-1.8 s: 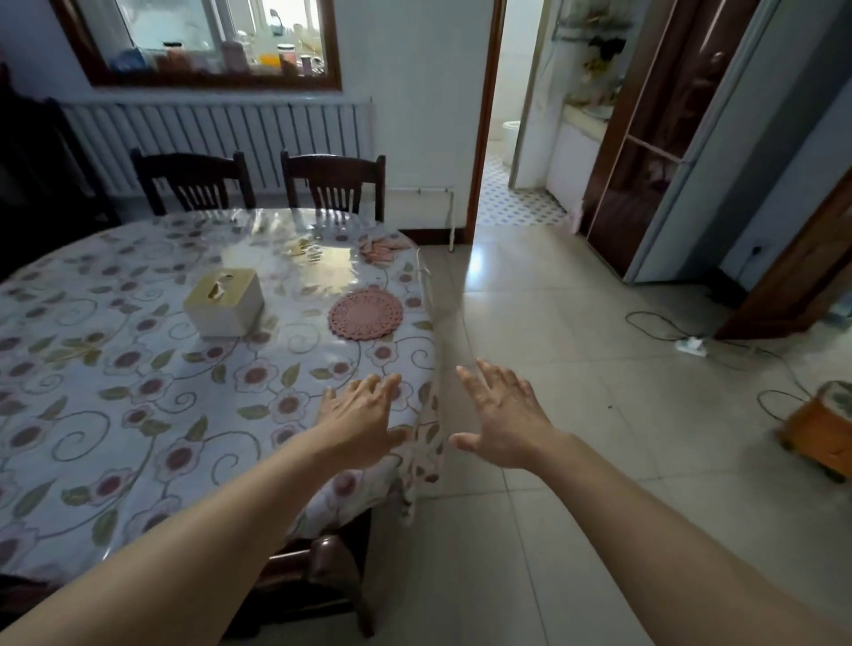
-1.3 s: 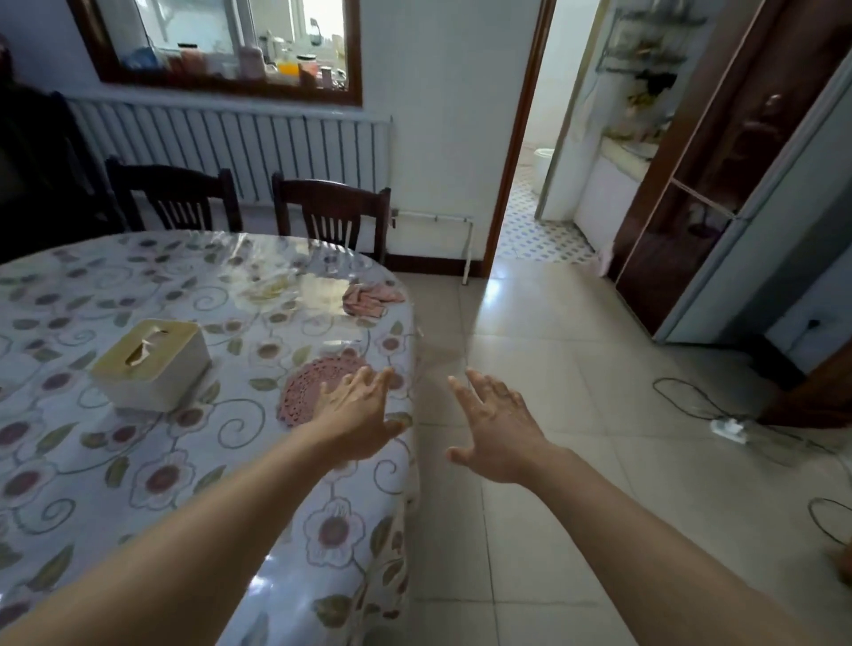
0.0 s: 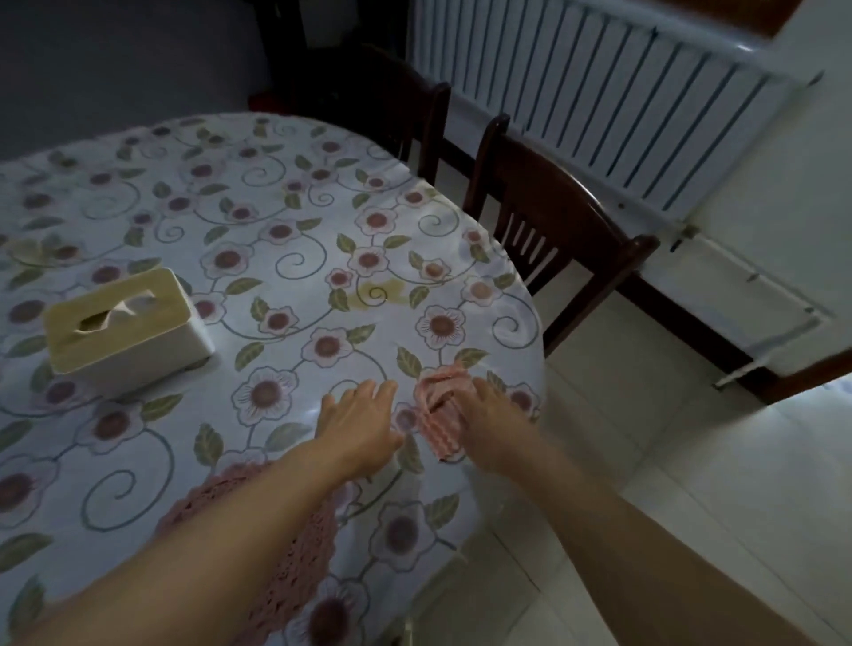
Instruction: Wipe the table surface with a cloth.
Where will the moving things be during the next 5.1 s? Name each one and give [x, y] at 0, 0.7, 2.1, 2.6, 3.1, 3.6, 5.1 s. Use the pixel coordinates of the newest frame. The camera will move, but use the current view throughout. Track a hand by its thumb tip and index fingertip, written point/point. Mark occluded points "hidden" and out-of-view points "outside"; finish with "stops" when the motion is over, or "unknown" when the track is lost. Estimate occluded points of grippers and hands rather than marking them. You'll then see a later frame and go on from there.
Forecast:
pink striped cloth: [443, 406] [446, 345] [361, 290] [370, 291] [439, 297] [466, 365] [325, 340]
left hand: [402, 423]/[391, 372] [423, 342]/[424, 338] [307, 324]/[295, 302] [309, 321]/[301, 310] [365, 327]/[349, 307] [403, 369]/[393, 351] [270, 353]/[258, 339]
right hand: [460, 419]/[459, 391] [467, 308]/[442, 280] [324, 285]/[316, 264] [337, 295]/[324, 273] [408, 298]/[400, 266] [442, 385]/[433, 342] [299, 362]/[272, 341]

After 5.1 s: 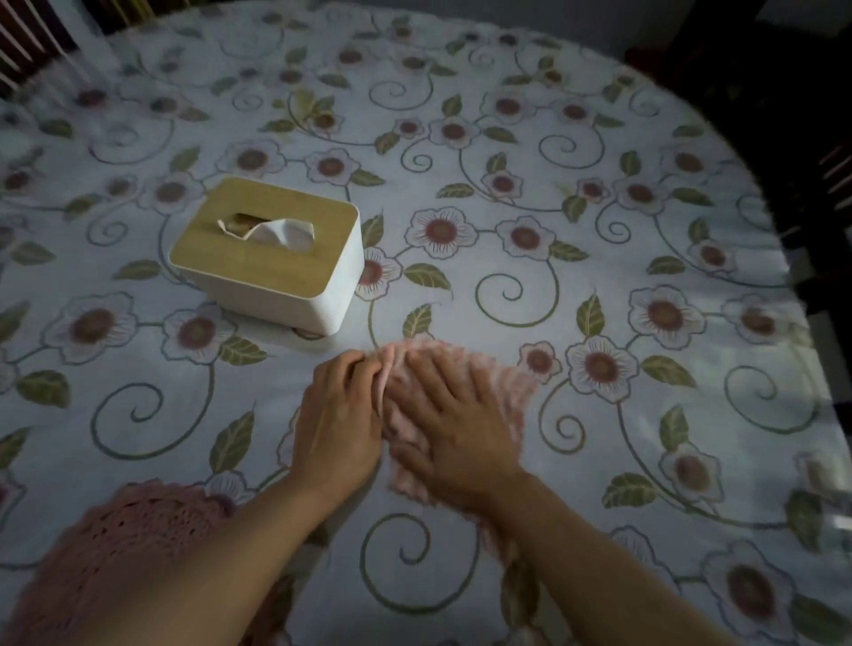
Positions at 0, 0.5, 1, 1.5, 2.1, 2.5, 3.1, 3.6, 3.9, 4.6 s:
pink striped cloth: [455, 416] [565, 328] [641, 415] [640, 595] outside outside outside outside outside [628, 145]
left hand: [374, 396]/[379, 364] [430, 350]/[428, 320] [502, 378]/[500, 346] [518, 501]/[517, 463] [597, 535]/[596, 449] outside outside outside/[815, 138] [774, 172]/[718, 145] [644, 226]/[603, 220]
right hand: [396, 434]/[394, 375] [525, 319]/[539, 275] [602, 423]/[608, 372] [598, 607]/[594, 537] outside outside outside outside outside [636, 143]/[601, 99]

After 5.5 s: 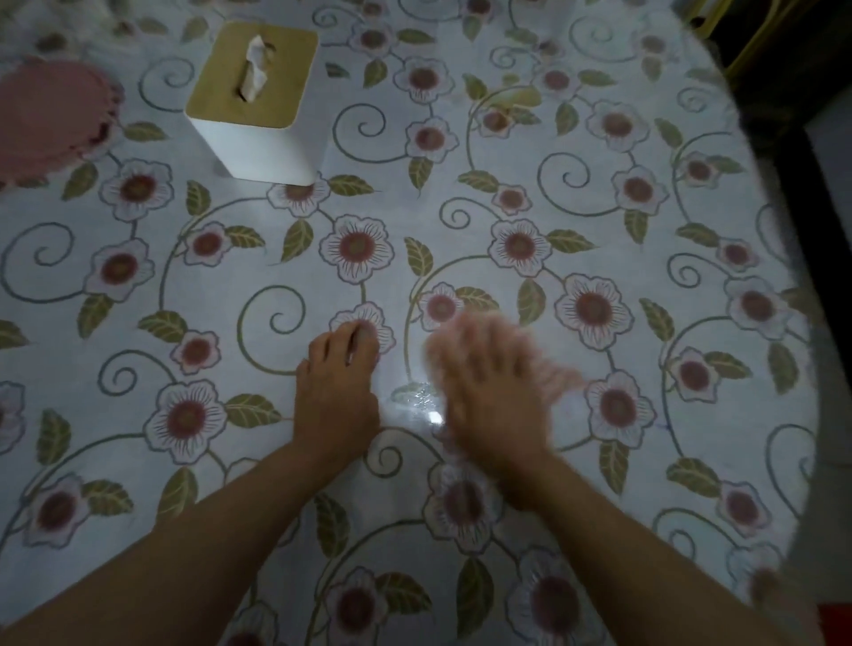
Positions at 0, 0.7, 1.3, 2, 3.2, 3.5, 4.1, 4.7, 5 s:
pink striped cloth: [495, 380] [658, 503] [568, 566] [360, 588] [631, 297] [578, 390] [704, 524] [745, 505] [785, 412]
left hand: [355, 390]/[364, 335] [477, 455]/[495, 403] [394, 499]/[414, 444] [249, 493]/[252, 437] [431, 291]/[422, 255] [475, 329]/[481, 288] [563, 460]/[571, 415] [663, 458]/[638, 398] [647, 442]/[622, 395]
right hand: [450, 385]/[452, 328] [624, 516]/[616, 448] [520, 572]/[517, 499] outside/[242, 597] [622, 250]/[655, 223] [534, 388]/[532, 334] [637, 510]/[666, 449] [697, 519]/[682, 447] [734, 409]/[729, 343]

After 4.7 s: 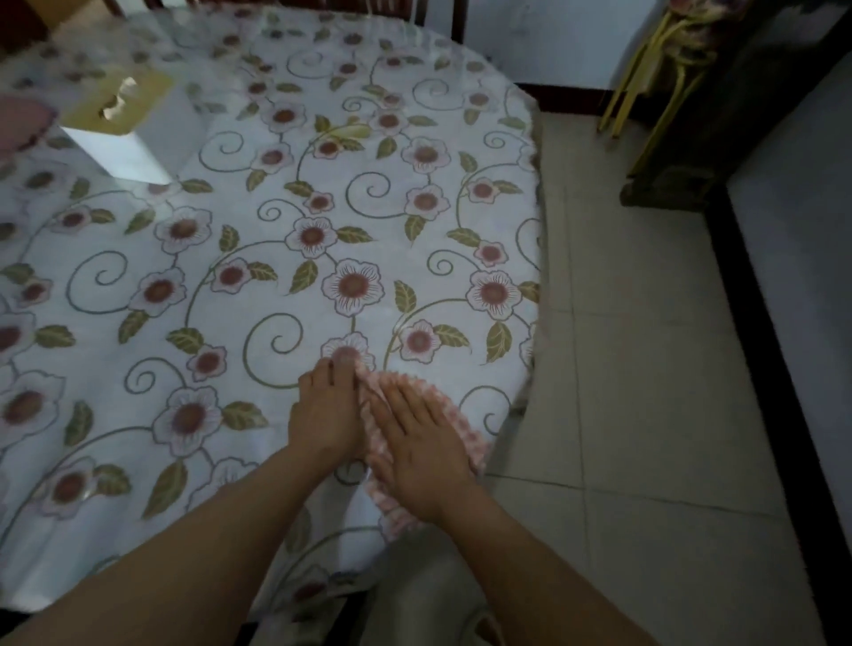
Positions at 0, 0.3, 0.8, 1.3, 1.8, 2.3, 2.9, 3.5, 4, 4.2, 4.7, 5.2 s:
pink striped cloth: [418, 442] [473, 371] [492, 253] [439, 180] [357, 171] [351, 125] [407, 84] [455, 73] [494, 111] [493, 159] [470, 171] [387, 142]
left hand: [357, 397]/[347, 348] [364, 390]/[353, 351] [362, 258]/[353, 234] [330, 232]/[315, 217] [284, 215]/[261, 198] [279, 189]/[259, 176] [342, 155]/[320, 143] [396, 139]/[375, 127] [436, 178]/[415, 162] [429, 200]/[413, 190] [401, 231]/[375, 217] [338, 199]/[310, 188]
right hand: [369, 447]/[371, 388] [431, 365]/[433, 311] [444, 235]/[449, 204] [393, 199]/[374, 169] [320, 181]/[289, 167] [313, 122]/[300, 111] [382, 77]/[376, 65] [447, 72]/[441, 54] [482, 112]/[478, 86] [472, 185]/[448, 155] [449, 187]/[430, 162] [356, 145]/[342, 125]

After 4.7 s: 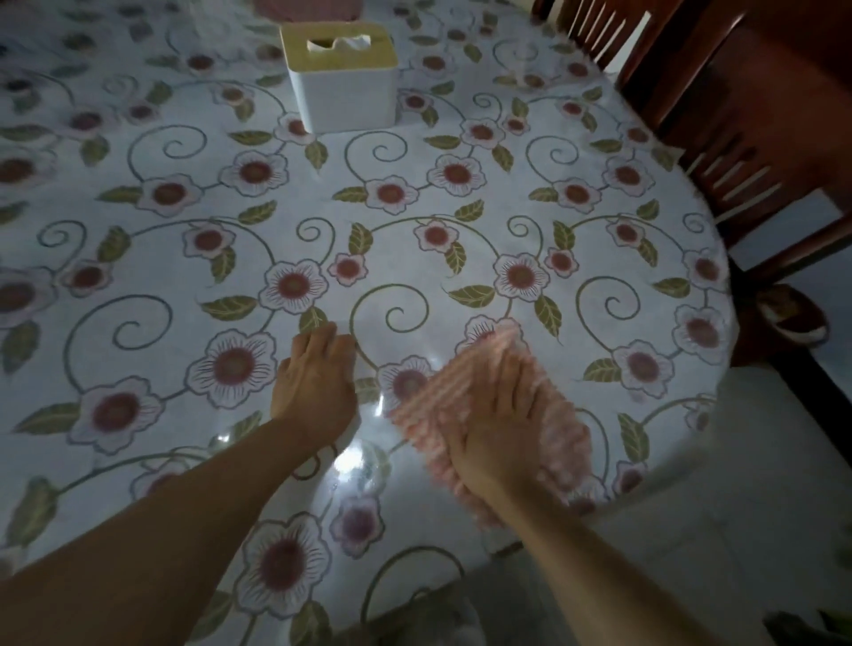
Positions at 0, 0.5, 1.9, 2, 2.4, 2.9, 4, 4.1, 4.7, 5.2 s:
pink striped cloth: [493, 420] [485, 291] [591, 185] [638, 202] [641, 293] [663, 299] [642, 157] [641, 136] [713, 1] outside
left hand: [344, 379]/[349, 339] [361, 285]/[359, 249] [477, 203]/[472, 167] [487, 210]/[484, 181] [552, 250]/[545, 225] [571, 245]/[569, 216] [570, 142]/[550, 115] [576, 130]/[552, 100] [667, 66]/[633, 38] [578, 57]/[543, 49]
right hand: [441, 405]/[481, 358] [447, 262]/[478, 232] [572, 171]/[589, 159] [619, 186]/[646, 172] [639, 281]/[646, 261] [641, 282]/[636, 257] [635, 102]/[617, 111] [643, 87]/[628, 94] outside outside

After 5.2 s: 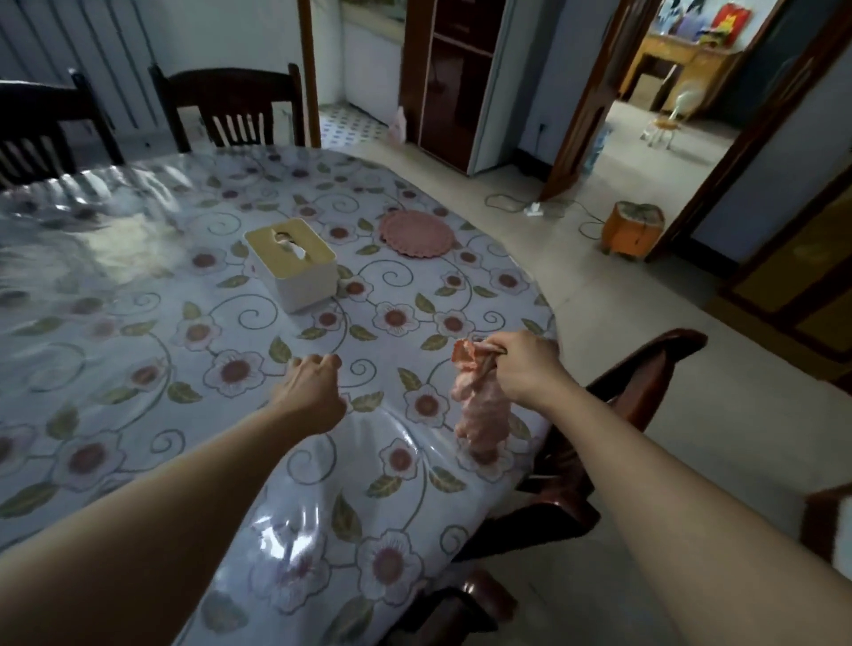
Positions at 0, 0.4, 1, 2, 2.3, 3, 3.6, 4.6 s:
pink striped cloth: [481, 400] [438, 357] [398, 388] [442, 299] [456, 368] [479, 429] [520, 393] [519, 306]
left hand: [345, 397]/[335, 360] [342, 381]/[328, 345] [341, 405]/[336, 391] [358, 375]/[346, 356] [374, 393]/[361, 372] [403, 437]/[387, 420] [459, 384]/[447, 366] [471, 317]/[450, 307]
right hand: [504, 354]/[484, 354] [440, 326]/[444, 305] [392, 404]/[360, 385] [417, 303]/[423, 274] [457, 382]/[428, 365] [491, 444]/[452, 415] [513, 392]/[492, 385] [513, 310]/[496, 313]

